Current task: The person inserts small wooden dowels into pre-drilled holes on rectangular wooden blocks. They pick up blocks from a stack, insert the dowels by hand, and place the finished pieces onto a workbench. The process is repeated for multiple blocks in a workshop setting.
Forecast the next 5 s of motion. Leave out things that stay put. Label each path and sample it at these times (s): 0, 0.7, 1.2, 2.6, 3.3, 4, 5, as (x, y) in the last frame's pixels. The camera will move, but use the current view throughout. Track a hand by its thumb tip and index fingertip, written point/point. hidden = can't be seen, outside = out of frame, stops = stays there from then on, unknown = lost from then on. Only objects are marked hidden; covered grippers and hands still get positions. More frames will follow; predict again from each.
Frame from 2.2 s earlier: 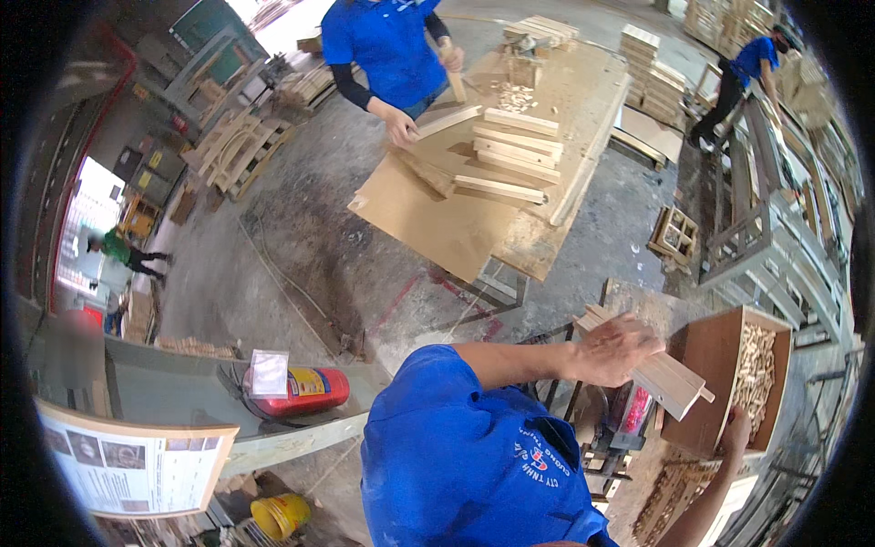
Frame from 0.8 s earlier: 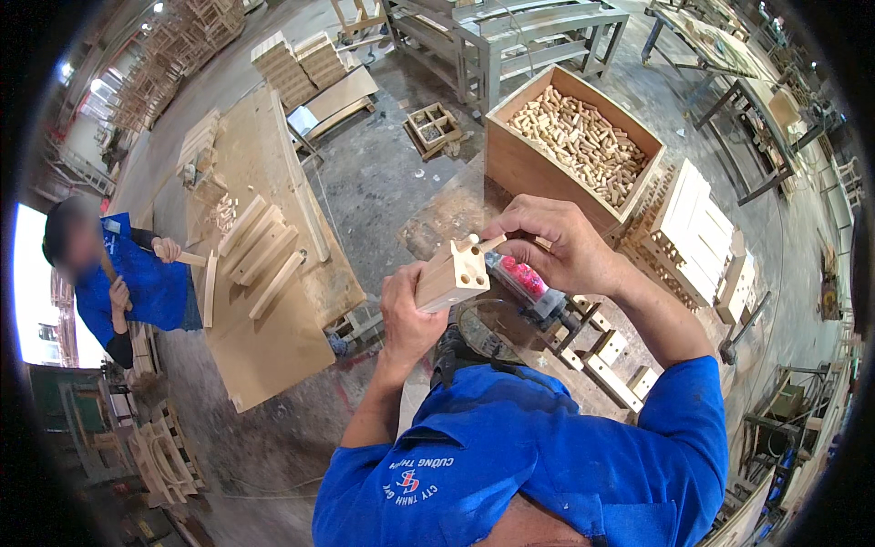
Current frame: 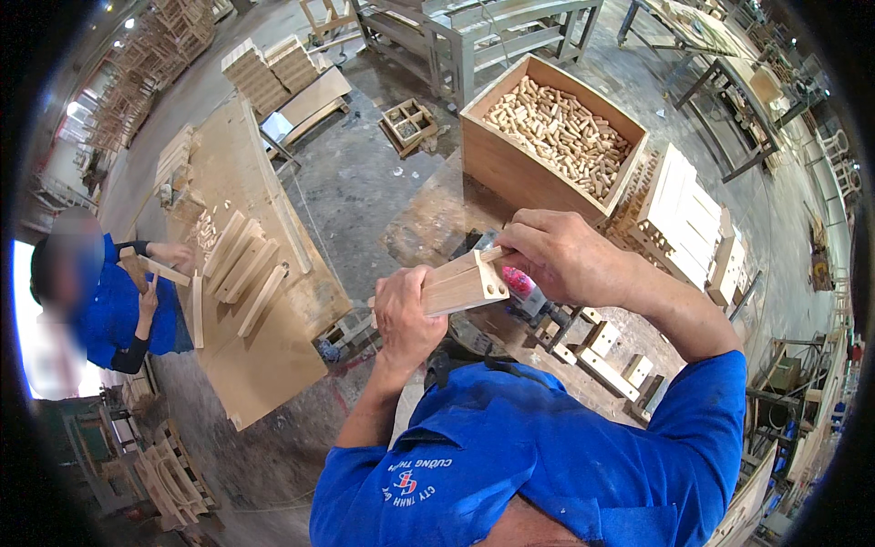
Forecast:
pair of wooden blocks with dowels: (446, 289) (452, 260) (455, 256) (457, 268) (446, 246) (461, 246) (496, 249)
small wooden dowel: (492, 254) (492, 227) (492, 222) hidden (484, 209) (506, 208) (560, 226)
small wooden dowel: hidden hidden (535, 143) (520, 252) (471, 208) (491, 208) (555, 245)
small wooden dowel: hidden hidden hidden hidden (544, 147) (513, 222) (562, 252)
left hand: (436, 296)/(429, 268) (444, 281)/(431, 251) (452, 277)/(437, 250) (448, 282)/(446, 249) (440, 267)/(425, 239) (452, 265)/(442, 230) (497, 272)/(486, 232)
right hand: (508, 266)/(508, 249) (550, 144)/(548, 143) (531, 148)/(530, 144) (528, 272)/(528, 251) (544, 155)/(542, 149) (532, 236)/(527, 224) (622, 279)/(628, 255)

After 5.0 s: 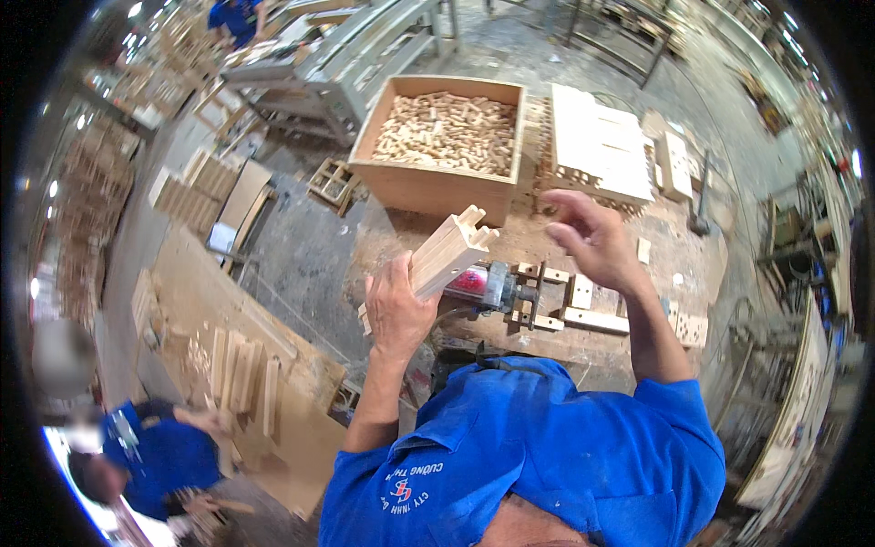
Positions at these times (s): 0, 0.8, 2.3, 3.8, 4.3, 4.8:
pair of wooden blocks with dowels: (431, 264) (630, 300) (625, 306) (627, 308) (629, 307) (617, 307)
left hand: (442, 283)/(413, 254) (620, 315)/(619, 274) (611, 336)/(624, 285) stops
right hand: (553, 234)/(549, 209) (658, 375)/(661, 378) (681, 362)/(666, 378) stops

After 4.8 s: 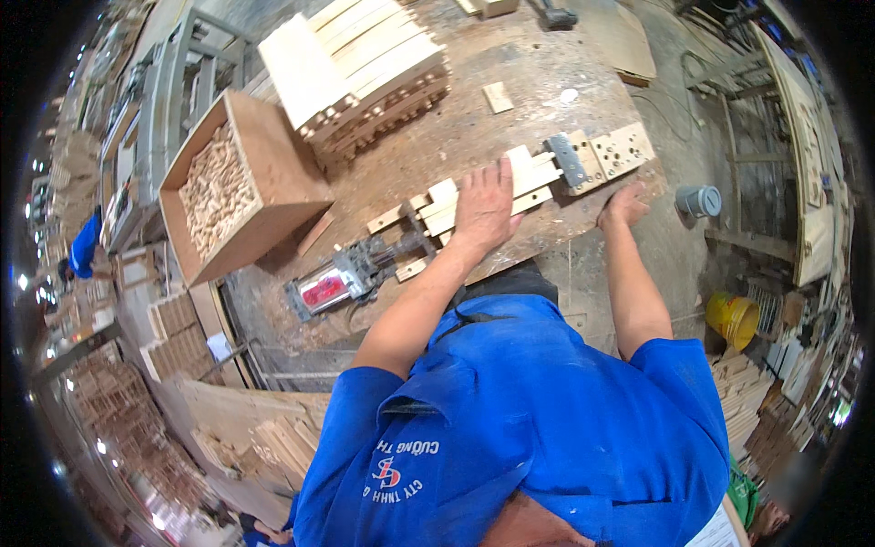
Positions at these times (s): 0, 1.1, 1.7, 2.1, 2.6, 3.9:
pair of wooden blocks with dowels: (495, 193) (493, 191) (492, 184) (483, 183) (362, 18) (323, 46)
left hand: (519, 215)/(501, 156) (523, 212)/(502, 155) (488, 209)/(476, 174) (484, 207)/(471, 176) (391, 30)/(353, 42) (284, 160)/(272, 161)
right hand: (641, 181)/(637, 203) (640, 178)/(641, 202) (636, 178)/(635, 202) (632, 179)/(630, 199) (634, 180)/(629, 201) (640, 165)/(651, 183)

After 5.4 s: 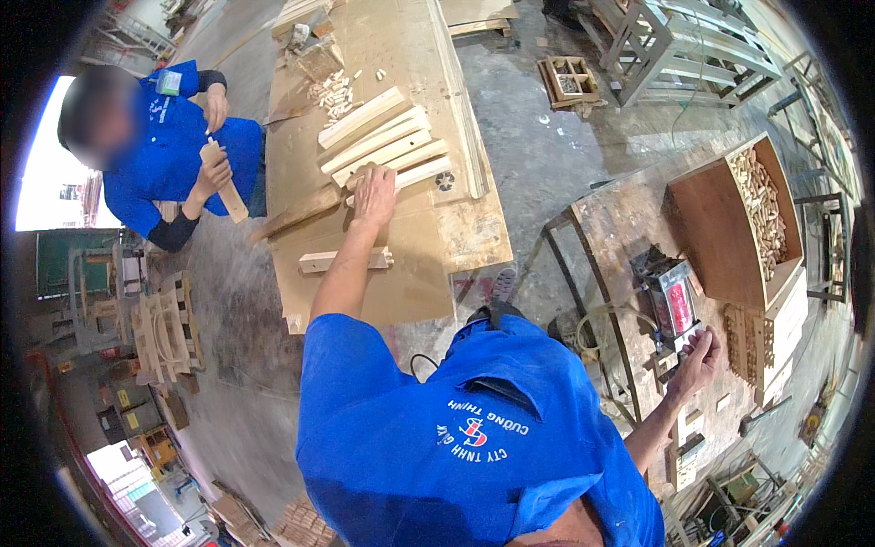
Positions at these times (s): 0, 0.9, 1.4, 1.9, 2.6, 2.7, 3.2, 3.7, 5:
drilled wooden block: (410, 160) (411, 189) (421, 183) (547, 180) (737, 392) (735, 390) (737, 399) (748, 390) (751, 384)
drilled wooden block: (414, 175) (420, 201) (424, 192) (549, 191) (730, 409) (733, 414) (735, 422) (744, 398) (749, 393)
left hand: (399, 190)/(393, 172) (427, 203)/(409, 170) (438, 191)/(423, 153) (572, 181)/(568, 140) (742, 401)/(749, 387) (740, 401)/(747, 387) (754, 404)/(750, 390) (762, 393)/(760, 385) (757, 405)/(758, 388)
right hand: (709, 333)/(707, 325) (691, 341)/(688, 334) (652, 301)/(657, 294) (644, 297)/(644, 291) (733, 414)/(732, 399) (733, 420)/(733, 409) (737, 426)/(734, 412) (744, 405)/(748, 385) (724, 405)/(738, 377)

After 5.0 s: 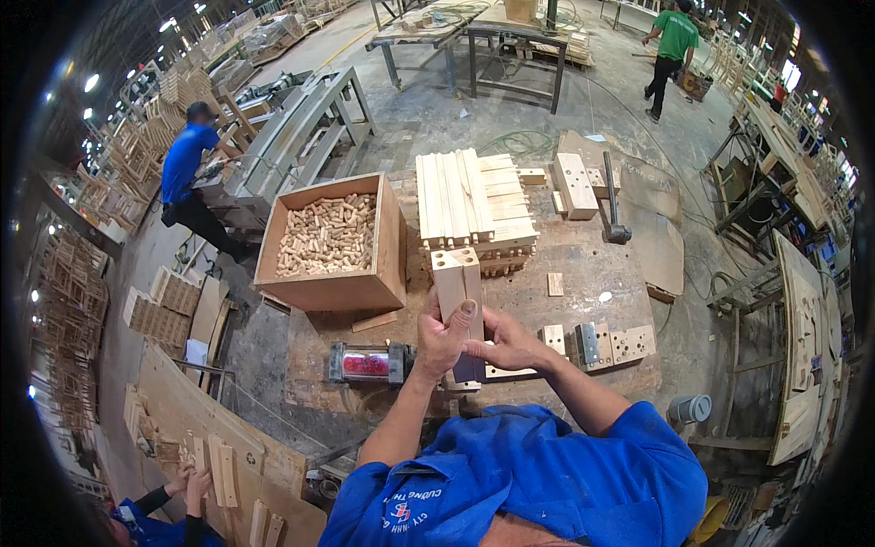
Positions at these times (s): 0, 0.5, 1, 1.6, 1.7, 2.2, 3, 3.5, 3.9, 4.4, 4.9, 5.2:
drilled wooden block: (451, 304) (439, 304) (387, 322) (369, 384) (368, 387) (376, 383) (406, 370) (410, 377) (415, 380) (410, 372) (416, 373) (425, 370)
drilled wooden block: (473, 301) (459, 304) (405, 324) (384, 387) (383, 390) (391, 386) (420, 377) (422, 383) (426, 386) (420, 379) (427, 382) (435, 380)
small wooden dowel: hidden hidden hidden hidden hidden (332, 239) (420, 315) (413, 346) (417, 349) (417, 345) hidden hidden
left hand: (470, 302)/(468, 287) (483, 302)/(436, 286) (419, 326)/(388, 307) (395, 394)/(369, 378) (395, 396)/(369, 380) (403, 391)/(376, 371) (424, 386)/(399, 354) (428, 390)/(404, 356) (430, 394)/(409, 361) (427, 388)/(402, 355) (429, 389)/(409, 356) (435, 388)/(416, 354)
right hand: (461, 349)/(451, 314) (454, 343)/(441, 316) (428, 352)/(415, 333) (362, 260)/(361, 257) (360, 266)/(357, 265) (335, 246)/(332, 244) (426, 319)/(424, 309) (425, 349)/(421, 338) (432, 355)/(427, 343) (425, 350)/(424, 339) (437, 357)/(438, 344) (442, 355)/(447, 345)

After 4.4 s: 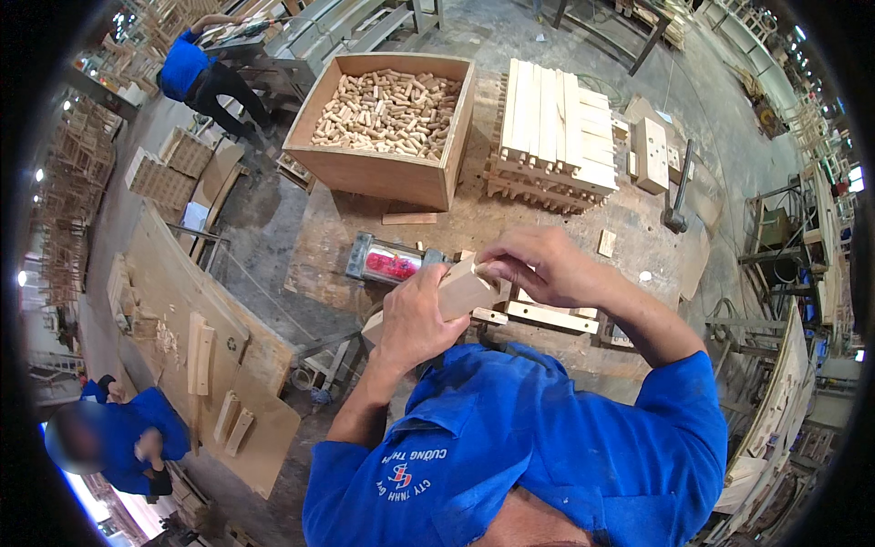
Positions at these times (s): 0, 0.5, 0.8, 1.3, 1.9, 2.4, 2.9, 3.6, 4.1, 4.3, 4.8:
drilled wooden block: (451, 291) (458, 294) (467, 293) (459, 279) (397, 282) (396, 285) (409, 284) (431, 291) (436, 293) (437, 292) (403, 283)
drilled wooden block: (461, 302) (467, 307) (475, 307) (469, 293) (413, 290) (412, 291) (424, 290) (445, 302) (450, 304) (452, 301) (419, 290)
small wooden dowel: hidden hidden hidden hidden hidden hidden (441, 168) (445, 259) (449, 260) (451, 260) (413, 249)
left hand: (465, 314)/(449, 269) (467, 316)/(455, 272) (472, 316)/(463, 272) (467, 303)/(452, 262) (422, 299)/(396, 266) (422, 301)/(399, 270) (431, 303)/(407, 273) (453, 305)/(434, 270) (458, 314)/(441, 276) (458, 313)/(440, 274) (426, 297)/(403, 267)
right hand: (491, 276)/(491, 262) (500, 288)/(506, 274) (504, 287)/(512, 276) (489, 271)/(491, 260) (435, 127)/(433, 121) (424, 136)/(425, 130) (446, 174)/(443, 166) (467, 255)/(455, 242) (468, 264)/(464, 250) (467, 264)/(463, 250) (428, 123)/(428, 119)

